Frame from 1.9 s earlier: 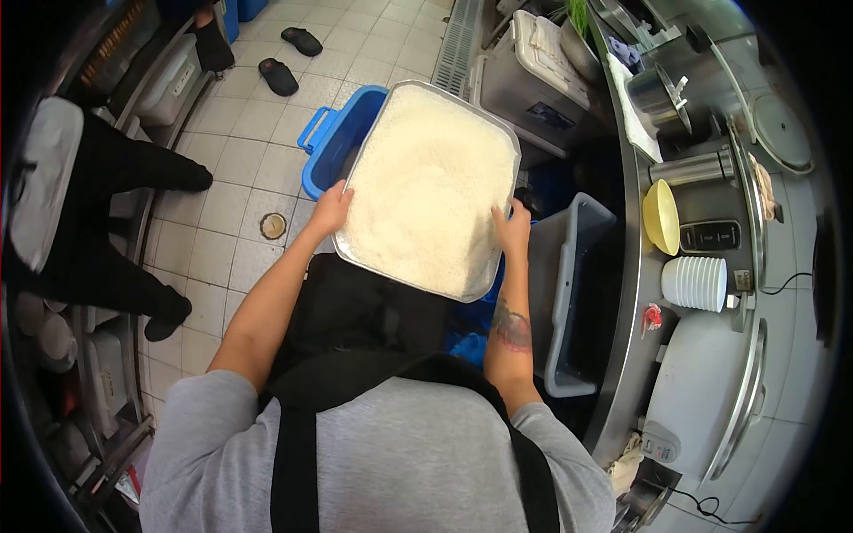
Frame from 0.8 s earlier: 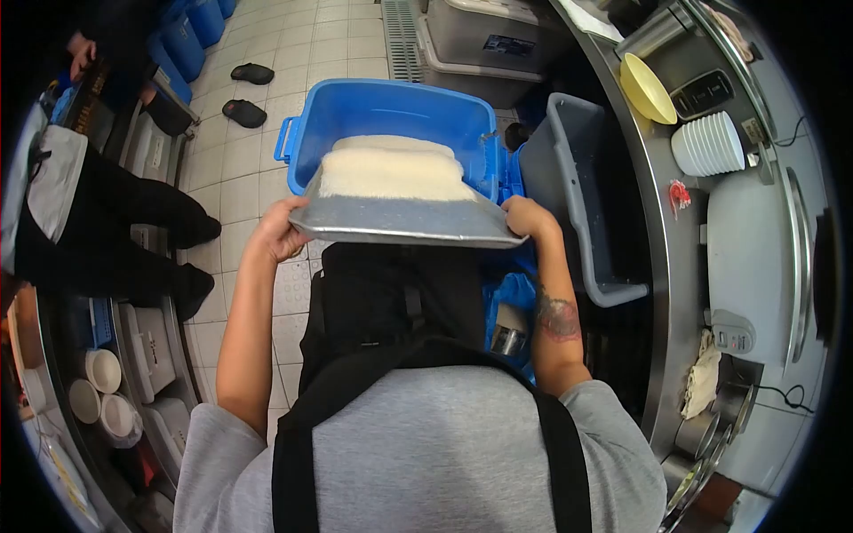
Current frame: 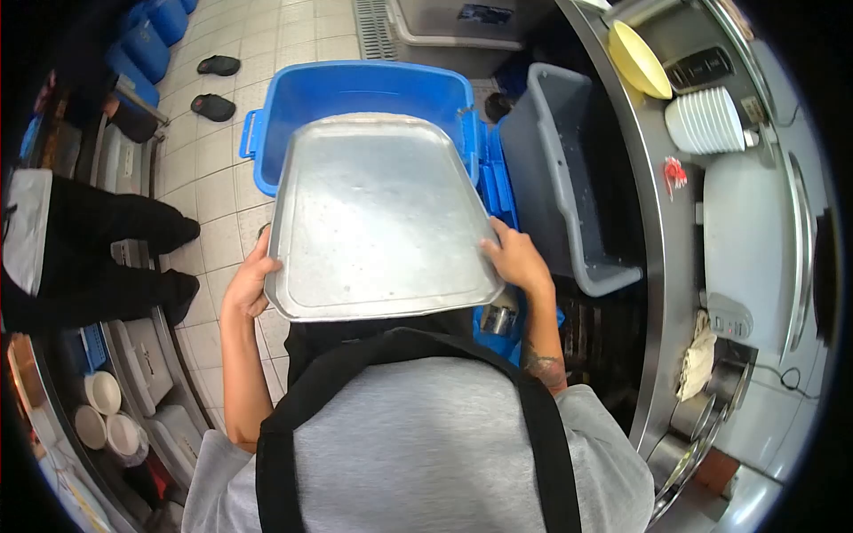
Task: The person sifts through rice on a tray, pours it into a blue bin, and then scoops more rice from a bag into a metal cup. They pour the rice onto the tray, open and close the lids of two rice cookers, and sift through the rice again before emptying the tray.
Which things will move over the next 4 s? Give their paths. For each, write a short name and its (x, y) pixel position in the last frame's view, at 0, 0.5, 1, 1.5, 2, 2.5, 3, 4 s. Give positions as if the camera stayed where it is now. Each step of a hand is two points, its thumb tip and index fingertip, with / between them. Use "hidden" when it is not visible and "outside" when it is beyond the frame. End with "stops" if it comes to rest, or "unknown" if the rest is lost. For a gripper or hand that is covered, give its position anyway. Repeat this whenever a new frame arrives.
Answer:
rectangular metal tray: (381, 220) (372, 133) (375, 141) (377, 137) (383, 131) (389, 127) (378, 122) (373, 129)
metal scoop cup: (497, 320) (501, 315) (501, 304) (476, 301) (502, 328) (523, 324) (466, 206) (433, 8)
left hand: (280, 267)/(285, 226) (286, 196)/(276, 159) (294, 185)/(289, 173) (293, 155)/(289, 168) (298, 146)/(295, 143) (301, 144)/(295, 140) (305, 147)/(300, 141) (297, 157)/(297, 148)
right hand: (486, 240)/(493, 223) (497, 316)/(509, 324) (482, 298)/(516, 308) (462, 296)/(475, 289) (499, 346)/(505, 329) (524, 352)/(525, 325) (488, 237)/(475, 203) (483, 41)/outside

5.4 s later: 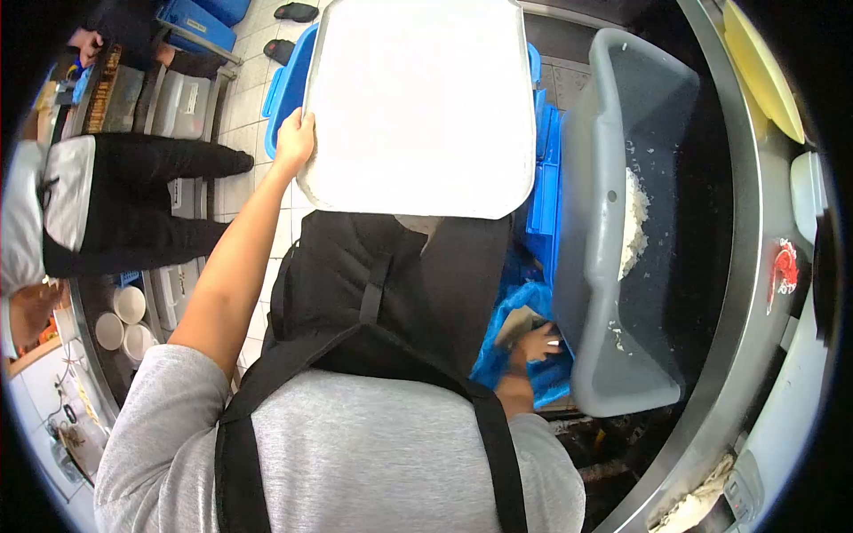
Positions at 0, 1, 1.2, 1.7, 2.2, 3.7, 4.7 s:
rectangular metal tray: (418, 104) (423, 103) (424, 106) (420, 106) (400, 92) (424, 96) (423, 92)
metal scoop cup: (546, 338) (516, 346) (526, 362) (538, 382) (474, 256) outside (493, 391)
right hand: (541, 332)/(558, 326) (503, 365)/(520, 350) (511, 382)/(531, 364) (524, 412)/(551, 382) (476, 313)/(496, 254) outside/(657, 506) unknown

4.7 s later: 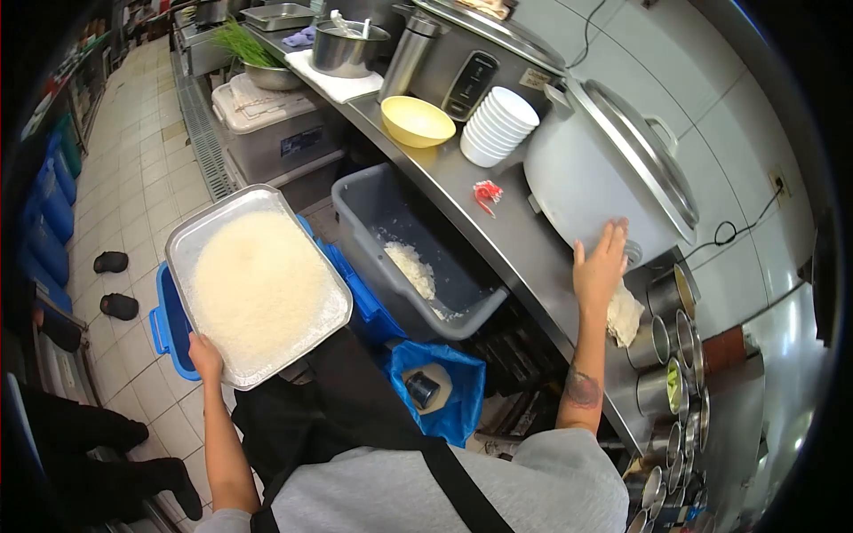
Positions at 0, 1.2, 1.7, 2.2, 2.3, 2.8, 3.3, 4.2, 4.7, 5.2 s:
rectangular metal tray: (257, 284) (253, 274) (255, 275) (258, 262) (259, 259) (257, 240) (267, 236) (267, 245) (265, 243) (260, 237)
steel rice cooker lid with dark handle: (500, 29) (495, 11) (494, 13) (497, 25) stops
left hand: (200, 336)/(199, 337) (207, 346)/(204, 349) (214, 369)/(214, 372) unknown
right hand: (581, 243)/(612, 222) outside outside (550, 25)/(557, 26) (595, 55)/(604, 59) (662, 127)/(663, 128) (654, 120)/(656, 117) (667, 114)/(669, 116) (653, 120)/(656, 119) (654, 119)/(659, 121)

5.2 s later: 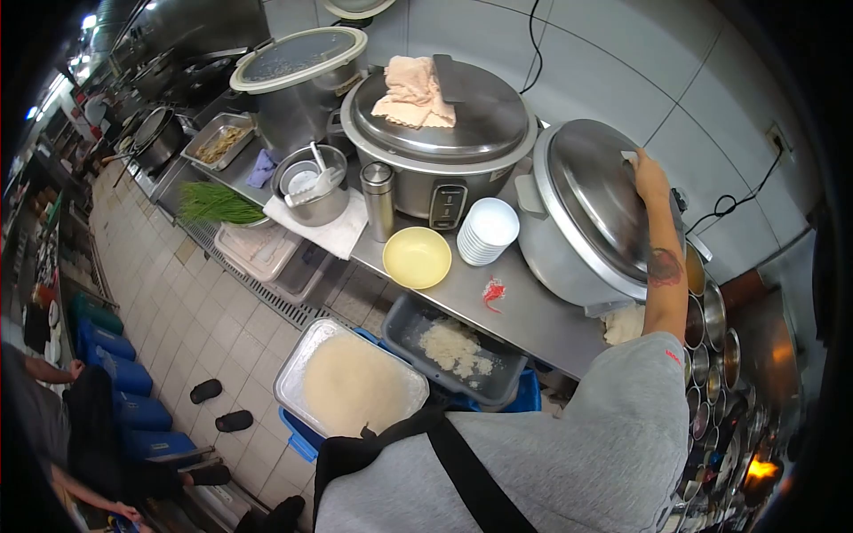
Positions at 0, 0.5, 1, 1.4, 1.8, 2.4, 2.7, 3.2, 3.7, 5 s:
rectangular metal tray: (349, 382) (340, 404) (340, 404) (340, 404) (340, 404) (347, 397) (350, 397) (356, 409) stops
left hand: (328, 464)/(327, 462) (318, 450)/(316, 447) (301, 448)/(282, 412) outside/(446, 528) outside (322, 434)/(314, 434) (324, 434)/(319, 432) (330, 444)/(324, 440) stops
right hand: (632, 157)/(637, 150) (632, 161)/(638, 154) (532, 208)/(541, 175) (440, 367)/(432, 352) (409, 425)/(400, 415) (398, 370)/(391, 358) (402, 367)/(392, 358) (409, 380)/(401, 372) (364, 425)/(359, 425) (379, 430)/(367, 409)

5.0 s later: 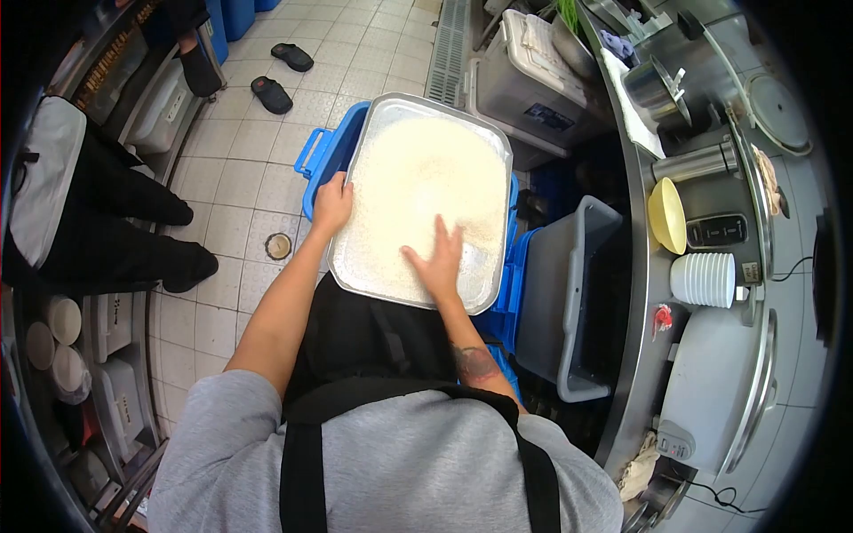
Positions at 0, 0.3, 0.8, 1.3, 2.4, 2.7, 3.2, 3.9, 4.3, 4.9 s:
right hand: (406, 251)/(439, 220) (400, 223)/(399, 203) (430, 231)/(432, 231) (409, 238)/(415, 217) (472, 212)/(460, 221) (439, 247)/(464, 230) (449, 237)/(442, 219) (411, 250)/(416, 230) (465, 208)/(458, 186) (362, 203)/(361, 179)

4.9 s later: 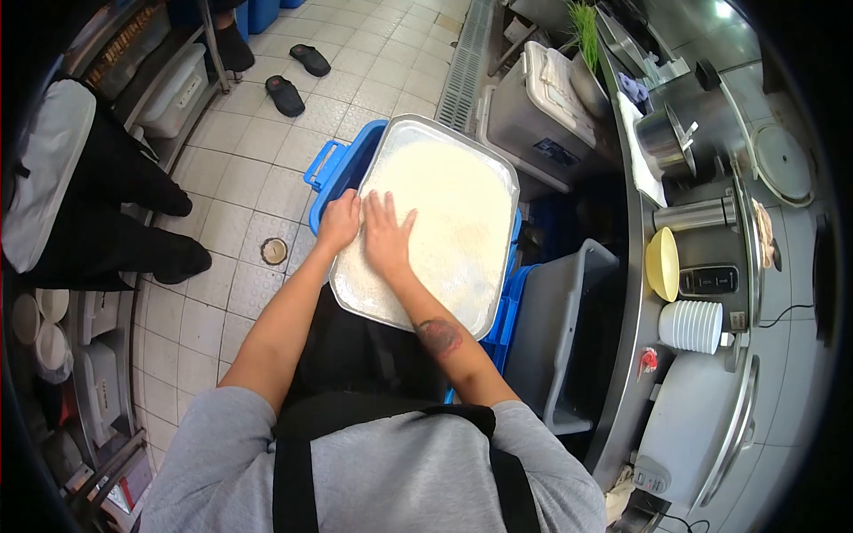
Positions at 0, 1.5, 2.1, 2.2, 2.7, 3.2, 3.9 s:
right hand: (370, 224)/(371, 199) (421, 252)/(413, 235) (453, 252)/(454, 234) (465, 260)/(474, 245) (420, 272)/(420, 257) (405, 261)/(421, 243) (421, 238)/(433, 222)

